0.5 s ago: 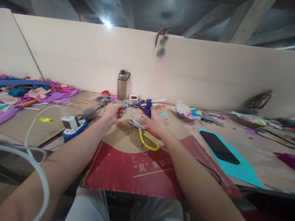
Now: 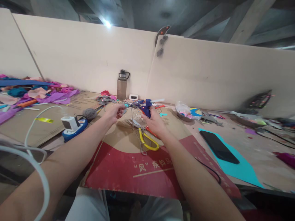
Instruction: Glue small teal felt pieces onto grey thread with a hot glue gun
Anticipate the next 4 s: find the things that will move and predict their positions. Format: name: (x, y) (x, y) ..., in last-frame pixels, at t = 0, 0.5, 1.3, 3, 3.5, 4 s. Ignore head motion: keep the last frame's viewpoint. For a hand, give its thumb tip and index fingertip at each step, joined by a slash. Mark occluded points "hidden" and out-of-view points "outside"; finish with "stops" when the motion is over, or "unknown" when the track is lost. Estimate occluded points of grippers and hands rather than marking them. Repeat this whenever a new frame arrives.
blue hot glue gun: (147, 105) (147, 105) (146, 105) (157, 104) (160, 114) (162, 122)
right hand: (143, 114)/(143, 105) (142, 115)/(143, 105) (143, 115)/(143, 104) (152, 108)/(151, 107) unknown

